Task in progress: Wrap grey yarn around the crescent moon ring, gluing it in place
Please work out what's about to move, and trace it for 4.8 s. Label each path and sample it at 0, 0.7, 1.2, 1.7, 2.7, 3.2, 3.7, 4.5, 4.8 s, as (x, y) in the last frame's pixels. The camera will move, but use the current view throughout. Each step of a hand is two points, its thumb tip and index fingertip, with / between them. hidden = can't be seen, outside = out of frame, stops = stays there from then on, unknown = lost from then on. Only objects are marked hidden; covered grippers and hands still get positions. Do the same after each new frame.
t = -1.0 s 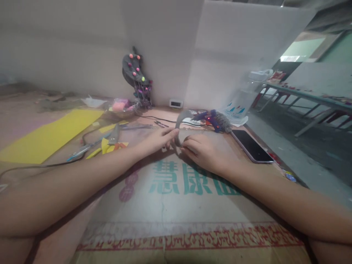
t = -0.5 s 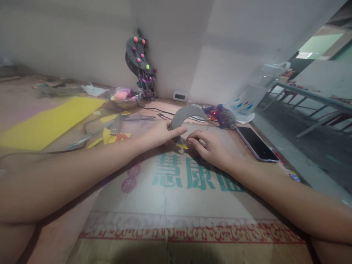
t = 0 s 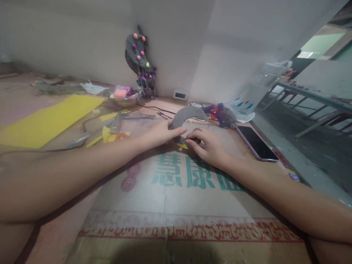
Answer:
grey yarn-wrapped crescent moon: (185, 113) (168, 113) (163, 110) (164, 111) stops
blue hot glue gun: (215, 111) (215, 111) (215, 111) (215, 111) (208, 110) (189, 106) (192, 106) stops
grey yarn bundle: (228, 117) (228, 117) (228, 117) (228, 117) (228, 117) (228, 117) (215, 116) (229, 113) (229, 112)
left hand: (186, 130)/(178, 135) (181, 119)/(175, 131) (178, 114)/(172, 128) (176, 115)/(171, 130) (179, 118)/(174, 131) stops
right hand: (186, 140)/(187, 144) (190, 138)/(189, 135) (198, 132)/(194, 135) (191, 165)/(178, 164) (213, 122)/(213, 119) (193, 118)/(194, 112) (218, 116)/(218, 108) (231, 117)/(227, 115) (221, 124)/(220, 124)

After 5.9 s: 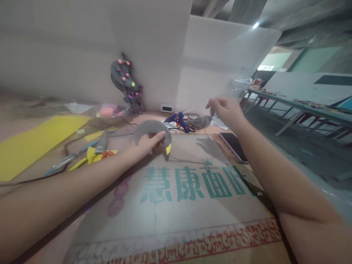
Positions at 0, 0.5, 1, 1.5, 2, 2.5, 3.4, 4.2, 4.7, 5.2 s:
grey yarn-wrapped crescent moon: (152, 127) (152, 122) (151, 122) (146, 118) stops
blue hot glue gun: (177, 119) (177, 118) (192, 110) (190, 137) (185, 143) (185, 144) (182, 145) (184, 143) (186, 142) (187, 140)
left hand: (166, 132)/(160, 143) (165, 130)/(160, 142) (164, 130)/(159, 141) (159, 125)/(157, 134) (161, 127)/(158, 137) stops
right hand: (208, 101)/(206, 110) (179, 127)/(180, 121) (186, 118)/(186, 120) (187, 141)/(187, 146) (185, 148)/(186, 153) (182, 149)/(185, 148) (180, 150)/(184, 148) (182, 146)/(186, 146) unknown

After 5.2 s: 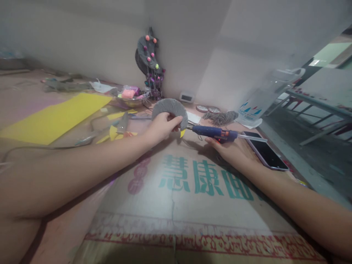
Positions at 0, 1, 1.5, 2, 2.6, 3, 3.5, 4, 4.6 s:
blue hot glue gun: (213, 133) (220, 117) (227, 113) (204, 107) (202, 110) (204, 111) stops
left hand: (183, 117)/(178, 127) (182, 116)/(177, 126) (183, 118)/(178, 127) (183, 118)/(178, 127) (183, 118)/(178, 128) (182, 115)/(177, 125) (187, 119)/(182, 127) (186, 121)/(181, 129) (187, 124)/(182, 130)
right hand: (203, 137)/(207, 138) (213, 120)/(212, 124) (220, 114)/(217, 117) (196, 109)/(196, 114) (198, 114)/(201, 119) (196, 138)/(199, 133) (178, 150)/(174, 153) (200, 129)/(198, 126) (188, 142)/(187, 142)

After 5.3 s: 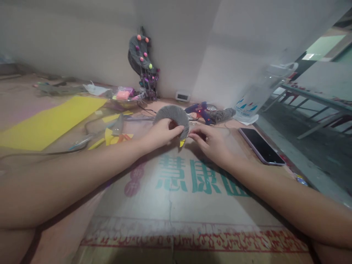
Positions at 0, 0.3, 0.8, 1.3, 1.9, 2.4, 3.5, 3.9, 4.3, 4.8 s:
left hand: (185, 128)/(180, 134) (184, 125)/(178, 133) (185, 123)/(181, 130) (186, 125)/(180, 133) (185, 122)/(181, 129) (186, 124)/(182, 130) (187, 126)/(183, 131) (188, 126)/(183, 131) (186, 123)/(181, 130) (184, 120)/(179, 130)
right hand: (189, 134)/(189, 137) (189, 136)/(189, 138) (189, 134)/(190, 139) (190, 131)/(191, 137) (189, 134)/(190, 128) (185, 138)/(185, 137) (186, 142)/(184, 136) (186, 141)/(185, 137) (185, 139)/(184, 136) (201, 128)/(200, 121)

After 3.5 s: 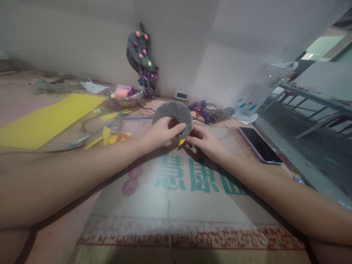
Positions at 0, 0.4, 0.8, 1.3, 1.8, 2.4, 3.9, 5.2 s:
grey yarn-wrapped crescent moon: (173, 109) (173, 109) (171, 108) (169, 106) (166, 105) (166, 104) (166, 105) (171, 107)
left hand: (186, 125)/(182, 130) (187, 125)/(182, 130) (185, 122)/(180, 129) (183, 119)/(178, 129) (181, 117)/(175, 127) (180, 114)/(176, 125) (178, 117)/(174, 127) (185, 121)/(181, 129)
right hand: (185, 140)/(183, 135) (185, 140)/(184, 136) (184, 138)/(183, 135) (200, 127)/(199, 119) (198, 124)/(197, 124) (183, 136)/(181, 135) (184, 140)/(184, 143) (188, 130)/(188, 138)

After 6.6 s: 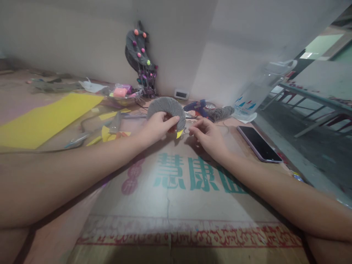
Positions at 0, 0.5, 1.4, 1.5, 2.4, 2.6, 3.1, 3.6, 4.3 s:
right hand: (189, 126)/(193, 131) (189, 126)/(191, 133) (184, 132)/(184, 136) (185, 131)/(186, 135) (195, 121)/(195, 119) (192, 122)/(191, 128) (190, 126)/(188, 131) (192, 123)/(192, 132) (196, 132)/(192, 128)

